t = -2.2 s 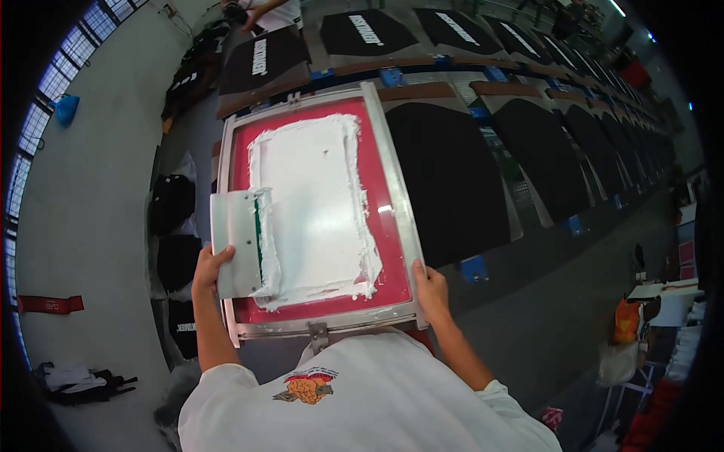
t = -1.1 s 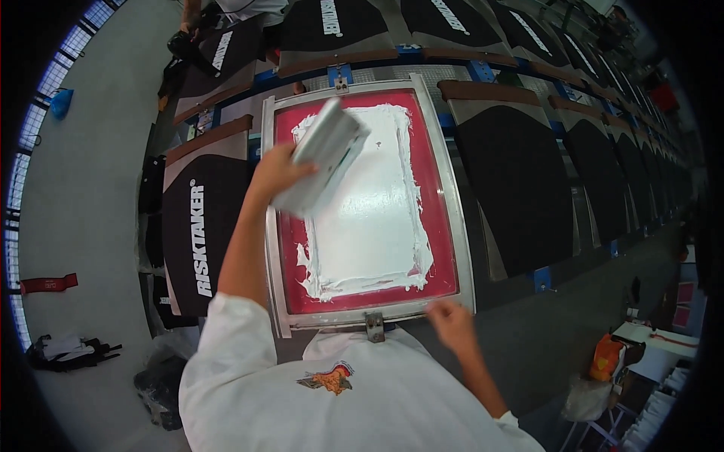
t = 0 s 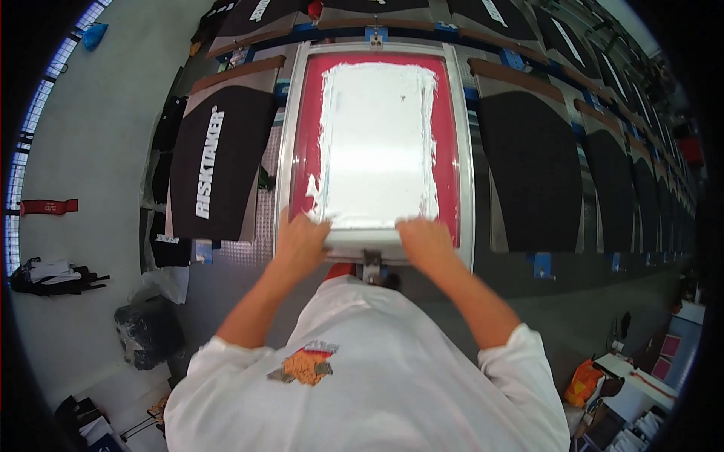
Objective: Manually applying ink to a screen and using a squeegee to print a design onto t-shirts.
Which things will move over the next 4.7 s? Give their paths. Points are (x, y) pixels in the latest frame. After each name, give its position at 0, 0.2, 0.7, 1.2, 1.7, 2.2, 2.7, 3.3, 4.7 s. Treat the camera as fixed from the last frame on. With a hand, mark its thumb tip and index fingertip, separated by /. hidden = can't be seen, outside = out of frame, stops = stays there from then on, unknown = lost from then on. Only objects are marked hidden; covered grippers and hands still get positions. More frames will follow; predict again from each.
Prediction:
red printing screen with aluminium frame: (377, 142) (377, 142) (377, 142) (377, 142) (377, 142) (377, 142) (371, 149) (372, 148) (392, 144)
metal squeegee with green blade: (364, 237) (362, 216) (364, 241) (375, 94) (374, 131) (374, 57) (365, 109) (331, 161) (313, 160)
left hand: (321, 240)/(327, 230) (317, 222)/(322, 219) (314, 236)/(325, 229) (340, 96)/(339, 91) (331, 140)/(338, 129) (360, 67)/(360, 52) (357, 111)/(365, 101) (329, 164)/(314, 155) (307, 165)/(307, 161)
right hand: (405, 237)/(407, 234) (403, 216)/(402, 218) (415, 244)/(406, 234) (413, 103)/(413, 92) (416, 133)/(408, 128) (398, 165)/(402, 166) (364, 284)/(371, 284) (379, 274)/(385, 278) (482, 209)/(480, 216)

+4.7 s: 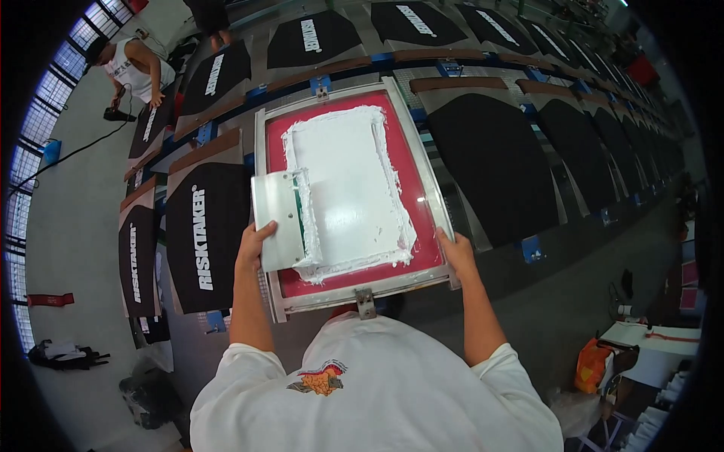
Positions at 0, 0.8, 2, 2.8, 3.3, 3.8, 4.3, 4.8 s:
metal squeegee with green blade: (281, 219) (338, 181) (344, 140) (343, 146) (340, 155) (331, 105) (340, 180) (331, 218)
left hand: (275, 224)/(276, 221) (322, 187)/(333, 174) (314, 150)/(314, 150) (310, 155)/(311, 151) (306, 168)/(310, 160) (322, 117)/(322, 102) (333, 180)/(339, 172) (328, 222)/(310, 213)
right hand: (438, 230)/(441, 236) (372, 319)/(377, 318) (382, 136)/(377, 133) (379, 141)/(374, 139) (375, 147)/(369, 146) (397, 251)/(399, 257) (368, 313)/(373, 309) (372, 306)/(377, 303)

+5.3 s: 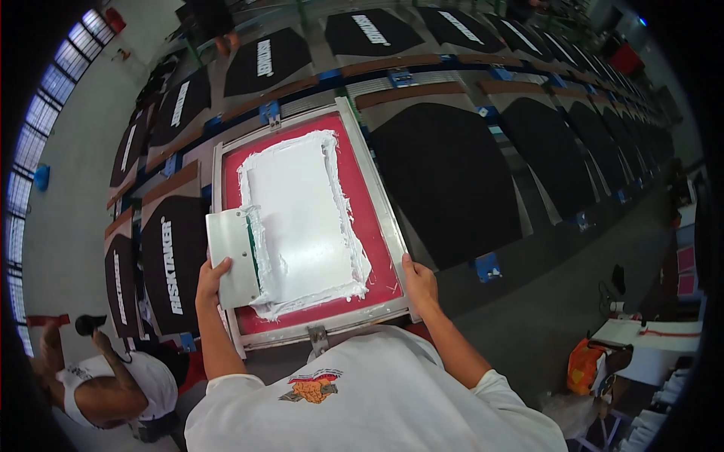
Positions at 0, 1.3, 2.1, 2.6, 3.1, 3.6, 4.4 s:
red printing screen with aluminium frame: (303, 221) (435, 179) (424, 173) (435, 173) stops
metal squeegee with green blade: (234, 257) (423, 109) (477, 227) (469, 233) (451, 202) (478, 255) (460, 218)
left hand: (230, 257)/(231, 254) (415, 121)/(409, 105) (462, 241)/(469, 223) (454, 243)/(462, 228) (422, 218)/(424, 214) (448, 268)/(450, 262) (429, 237)/(433, 223)
right hand: (406, 257)/(406, 268) (487, 290)/(483, 290) (470, 282)/(469, 279) (497, 261)/(493, 245) (478, 196)/(477, 198) (508, 244)/(499, 243) (489, 213)/(482, 211)

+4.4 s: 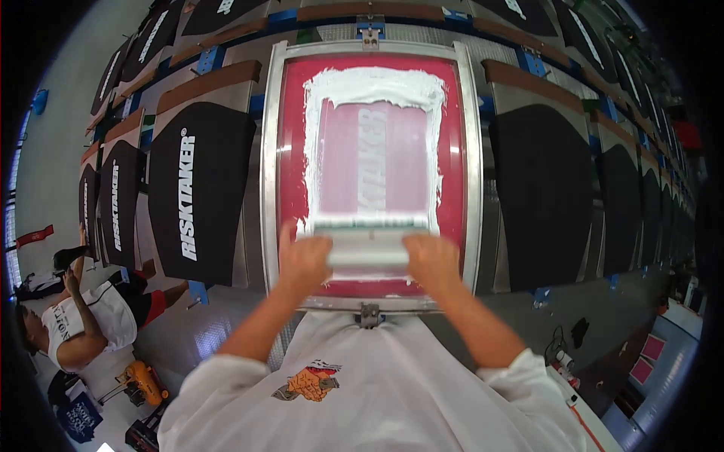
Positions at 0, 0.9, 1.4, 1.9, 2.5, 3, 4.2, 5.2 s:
red printing screen with aluminium frame: (371, 169) (374, 175) (373, 174) (364, 169) (412, 170) (402, 171) (403, 166) (407, 193)
metal squeegee with green blade: (369, 245) (384, 67) (378, 294) (279, 197) (309, 178) (310, 184) (401, 264) (409, 272)
left hand: (320, 255)/(327, 243) (370, 77)/(377, 57) (366, 301)/(377, 293) (277, 195)/(273, 190) (306, 180)/(305, 173) (306, 185)/(305, 177) (369, 275)/(389, 257) (377, 283)/(394, 264)
right hand: (416, 251)/(408, 244) (366, 330)/(369, 329) (365, 312)/(375, 301) (460, 273)/(464, 270) (503, 270)/(487, 273) (501, 261)/(488, 265) (393, 315)/(397, 309) (447, 337)/(449, 317)

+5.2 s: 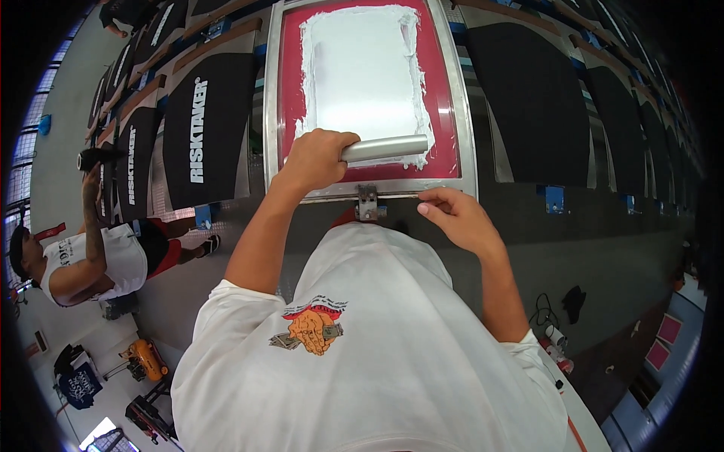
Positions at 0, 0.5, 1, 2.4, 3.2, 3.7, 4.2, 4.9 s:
metal squeegee with green blade: (368, 148) (373, 152) (375, 153) (372, 155) (275, 95) (274, 105) (298, 108) (300, 36)
left hand: (338, 160)/(353, 142) (341, 160)/(358, 144) (340, 162)/(357, 145) (345, 159)/(358, 144) (272, 93)/(267, 95) (273, 112)/(260, 103) (303, 118)/(286, 105) (307, 38)/(295, 32)
right hand: (418, 212)/(421, 198) (423, 340)/(394, 310) (433, 241)/(437, 231) (420, 288)/(425, 266) (431, 264)/(436, 249) (371, 222)/(375, 219) (368, 213)/(369, 216) (370, 222)/(376, 225)

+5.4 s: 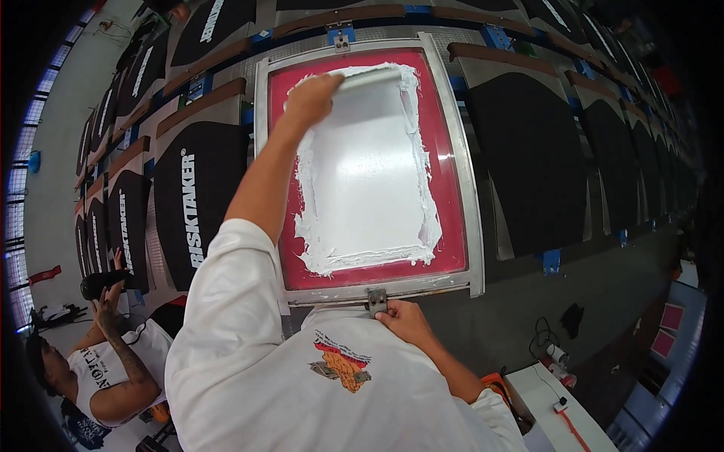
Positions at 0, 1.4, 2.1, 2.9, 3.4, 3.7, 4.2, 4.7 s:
metal squeegee with green blade: (354, 88) (359, 71) (379, 236) (318, 163) (280, 199) (285, 209) (293, 244) hidden
left hand: (326, 99)/(341, 81) (332, 72)/(348, 58) (348, 237)/(366, 220) (305, 172)/(290, 155) (271, 196)/(267, 195) (272, 228)/(260, 217) (359, 407)/(363, 398) (329, 444)/(335, 439)
right hand: (378, 315)/(386, 316) (377, 317)/(384, 317) (377, 307)/(382, 302) (378, 306)/(382, 301) (470, 310)/(467, 310) (479, 373)/(476, 380) (434, 402)/(430, 395) outside

